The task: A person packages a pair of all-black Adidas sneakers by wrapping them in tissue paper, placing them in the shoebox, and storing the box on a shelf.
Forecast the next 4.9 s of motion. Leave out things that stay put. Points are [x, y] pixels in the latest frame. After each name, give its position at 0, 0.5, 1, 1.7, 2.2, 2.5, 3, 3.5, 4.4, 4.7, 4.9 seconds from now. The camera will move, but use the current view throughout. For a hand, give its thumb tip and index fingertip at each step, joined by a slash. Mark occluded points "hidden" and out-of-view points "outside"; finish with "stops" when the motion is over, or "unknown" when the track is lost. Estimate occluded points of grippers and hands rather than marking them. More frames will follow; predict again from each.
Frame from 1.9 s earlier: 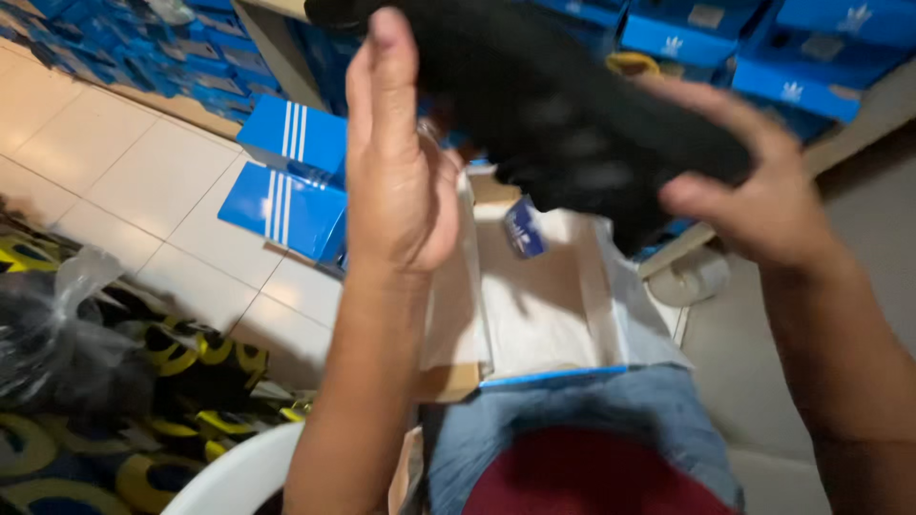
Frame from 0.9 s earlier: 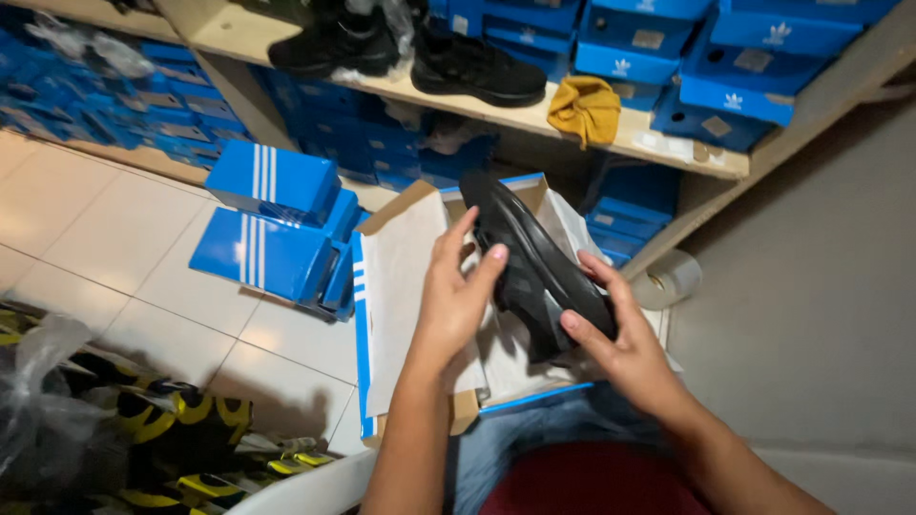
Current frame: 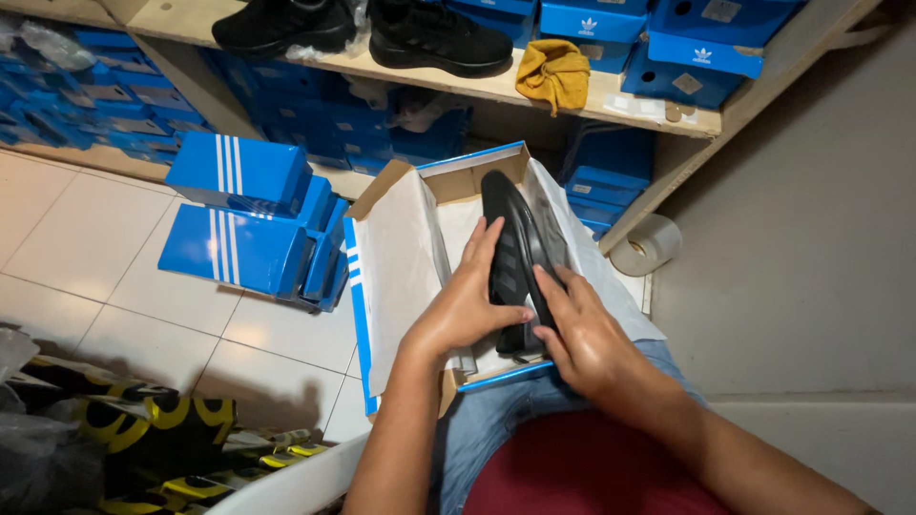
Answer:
black Adidas sneaker: [518, 262] [531, 261] [539, 271] [535, 250] [538, 281] stops
black Adidas sneaker: [438, 40] [438, 40] [438, 40] [426, 22] [435, 21] [414, 114] [385, 269] [528, 252] [528, 260] [500, 273] [494, 269]
left hand: [531, 330]/[504, 223] [533, 354]/[525, 252] [527, 370]/[529, 260] [520, 300]/[518, 257] [496, 257]/[446, 195] [393, 245]/[324, 186] [340, 234]/[446, 219] [306, 270]/[435, 228] [516, 279]/[473, 236] [558, 313]/[468, 217] [538, 319]/[475, 226]
right hand: [540, 337]/[539, 274] [546, 344]/[540, 314] [565, 244]/[560, 222] [455, 84]/[461, 5] [467, 50]/[491, 24] [539, 135]/[512, 126] [627, 196]/[613, 156] [636, 222]/[660, 90] [505, 171]/[517, 116] [502, 193]/[502, 154] [516, 205]/[505, 177]

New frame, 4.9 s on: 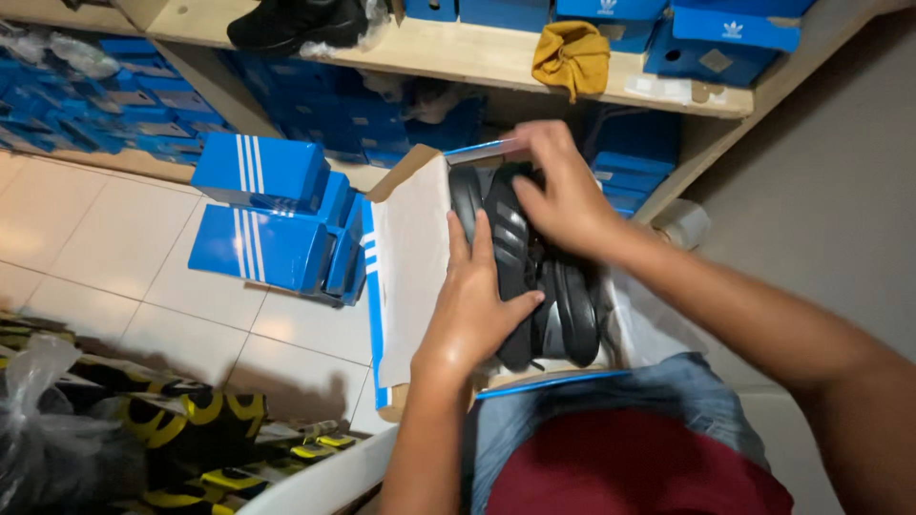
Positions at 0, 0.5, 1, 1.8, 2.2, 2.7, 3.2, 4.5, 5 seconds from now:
black Adidas sneaker: [568, 293] [576, 245] [560, 240] [557, 268] [557, 268] [557, 268] [557, 268] hidden hidden
black Adidas sneaker: [501, 260] [506, 237] [497, 247] [489, 263] [481, 274] [481, 274] [481, 274] hidden hidden
white tissue paper: [412, 257] [412, 257] [412, 257] [412, 257] [512, 303] [625, 252] [680, 233] [680, 191] [644, 200]
left hand: [545, 309]/[481, 219] [529, 295]/[535, 240] [539, 330]/[521, 280] [514, 317]/[512, 275] [381, 269]/[356, 266] [394, 270]/[375, 261] [368, 263]/[360, 257] [603, 303]/[568, 186] [613, 308]/[602, 282]
right hand: [523, 196]/[512, 167] [573, 336]/[559, 276] [578, 350]/[558, 282] [651, 259]/[649, 276] [643, 282]/[642, 281] [721, 261]/[708, 242] [740, 259]/[733, 238] unknown

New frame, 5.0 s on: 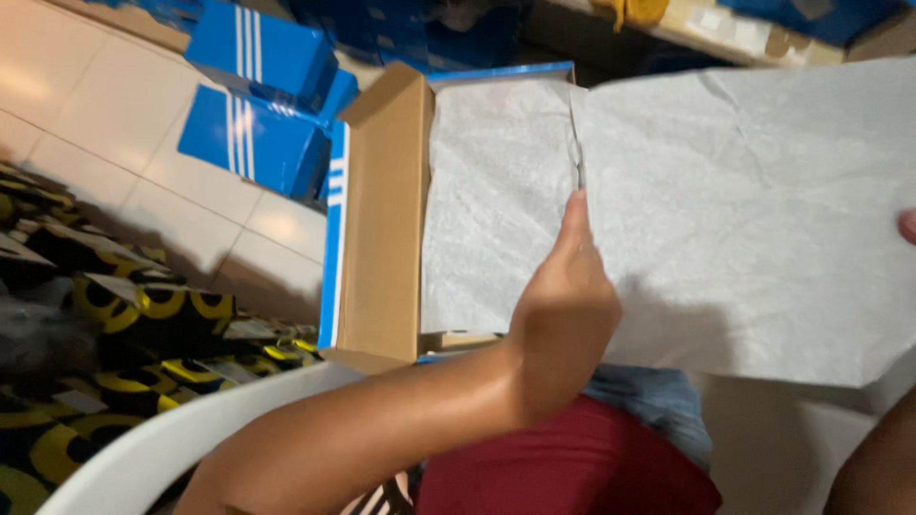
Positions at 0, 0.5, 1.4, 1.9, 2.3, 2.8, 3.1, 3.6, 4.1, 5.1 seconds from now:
white tissue paper: [587, 222] [563, 233] [483, 236] [430, 275] [524, 240] [497, 241] [498, 252] [469, 234] [537, 254] [594, 252]
left hand: [594, 286]/[590, 254] [573, 344]/[567, 350] [573, 346]/[568, 348] [604, 343]/[582, 355] [530, 329]/[536, 281] [545, 320]/[558, 314] [564, 316]/[603, 280] [559, 313]/[565, 319] [525, 164]/[521, 166] [527, 112]/[534, 123]

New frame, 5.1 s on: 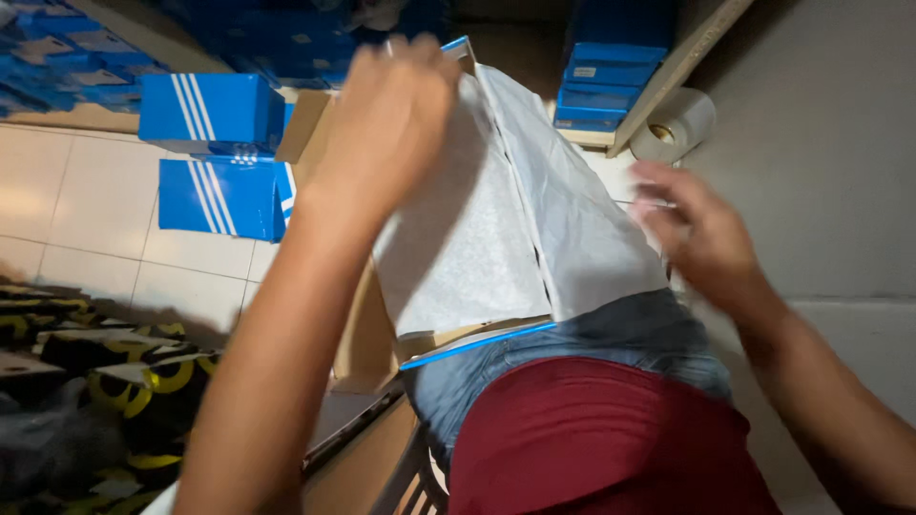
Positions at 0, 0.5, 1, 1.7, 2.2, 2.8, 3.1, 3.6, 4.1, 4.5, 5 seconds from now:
white tissue paper: [501, 222] [499, 193] [550, 169] [383, 233] [382, 227] [388, 239] [390, 227] [389, 230] [399, 198] [383, 193] [384, 189]
left hand: [427, 102]/[440, 111] [544, 331]/[524, 333] [416, 304]/[426, 312] [288, 250]/[241, 215] [248, 260]/[210, 237] [264, 277]/[238, 258] [152, 280]/[140, 261] [332, 327]/[235, 310] [351, 324]/[268, 304] [385, 301]/[274, 304] [423, 318]/[334, 283]
right hand: [642, 216]/[635, 180] [658, 228]/[657, 219] [805, 70]/[778, 47] [326, 231]/[303, 193] [387, 203]/[389, 150] [326, 149]/[327, 121] [313, 107]/[298, 103] [329, 91]/[301, 80] [357, 11]/outside outside outside

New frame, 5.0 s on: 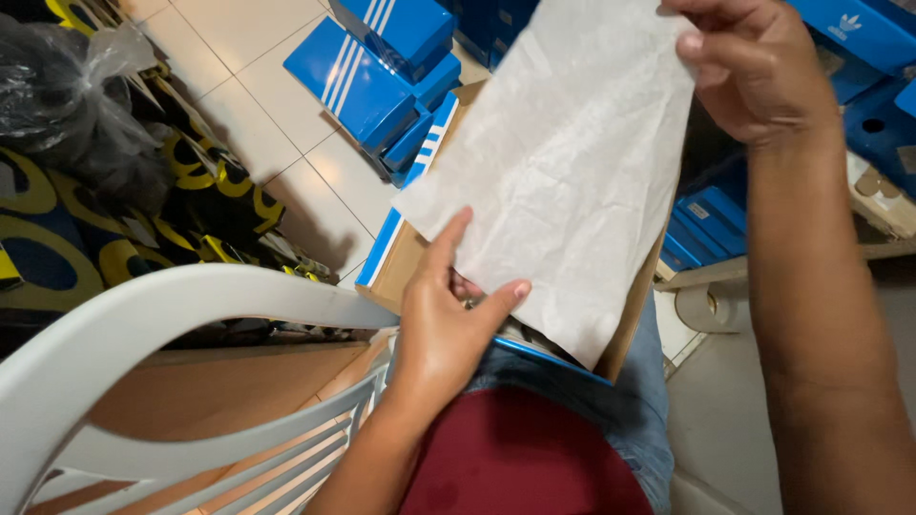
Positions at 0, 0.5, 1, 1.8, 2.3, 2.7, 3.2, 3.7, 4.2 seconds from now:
white tissue paper: [561, 179] [598, 221] [571, 233] [592, 223] [593, 238] stops
left hand: [522, 293]/[466, 216] [537, 336]/[509, 352] [486, 303]/[453, 237] [618, 299]/[594, 231] [624, 318]/[563, 229] [612, 322]/[558, 233] [589, 388]/[584, 252] [590, 387]/[591, 254] [593, 382]/[582, 265]
right hand: [684, 52]/[678, 21] [724, 81]/[711, 60] [573, 102]/[573, 104] [558, 121]/[552, 96] [555, 183]/[542, 167] [553, 173]/[553, 161] [566, 145]/[559, 119] [627, 166]/[619, 144] [546, 254]/[541, 211]

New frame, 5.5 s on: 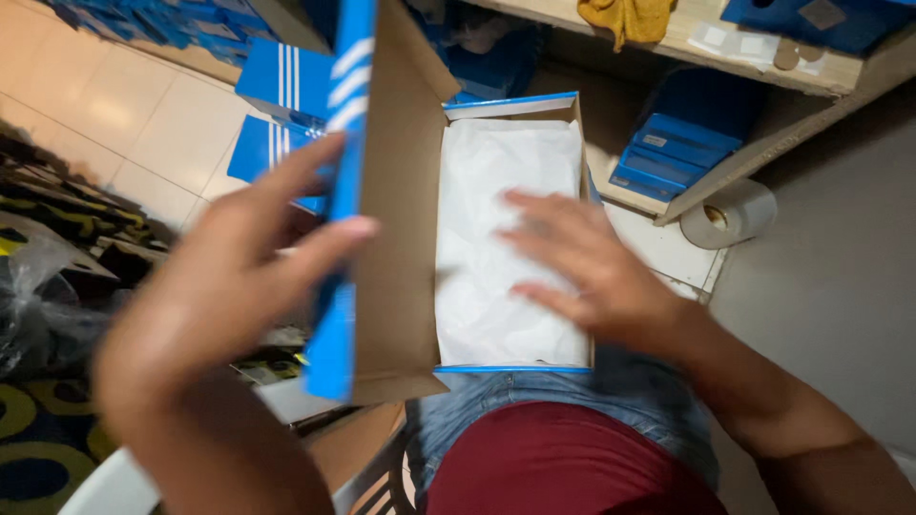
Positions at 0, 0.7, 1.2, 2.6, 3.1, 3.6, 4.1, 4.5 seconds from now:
blue Adidas shoebox: [479, 236] [517, 233] [510, 232] [688, 157] [719, 149] [726, 129] [680, 90] [680, 90]
left hand: [364, 237]/[347, 129] [570, 268]/[574, 221] [517, 263]/[494, 204] [663, 180]/[613, 143] [686, 149]/[645, 150] [701, 157]/[658, 151] [664, 139]/[646, 142] [657, 135]/[644, 138]
right hand: [516, 299]/[501, 244] [665, 212]/[658, 188] [546, 271]/[553, 208] [752, 214]/[736, 208] [732, 203]/[741, 205] [767, 152]/[743, 194] [730, 113]/[721, 112] [688, 150]/[676, 160]

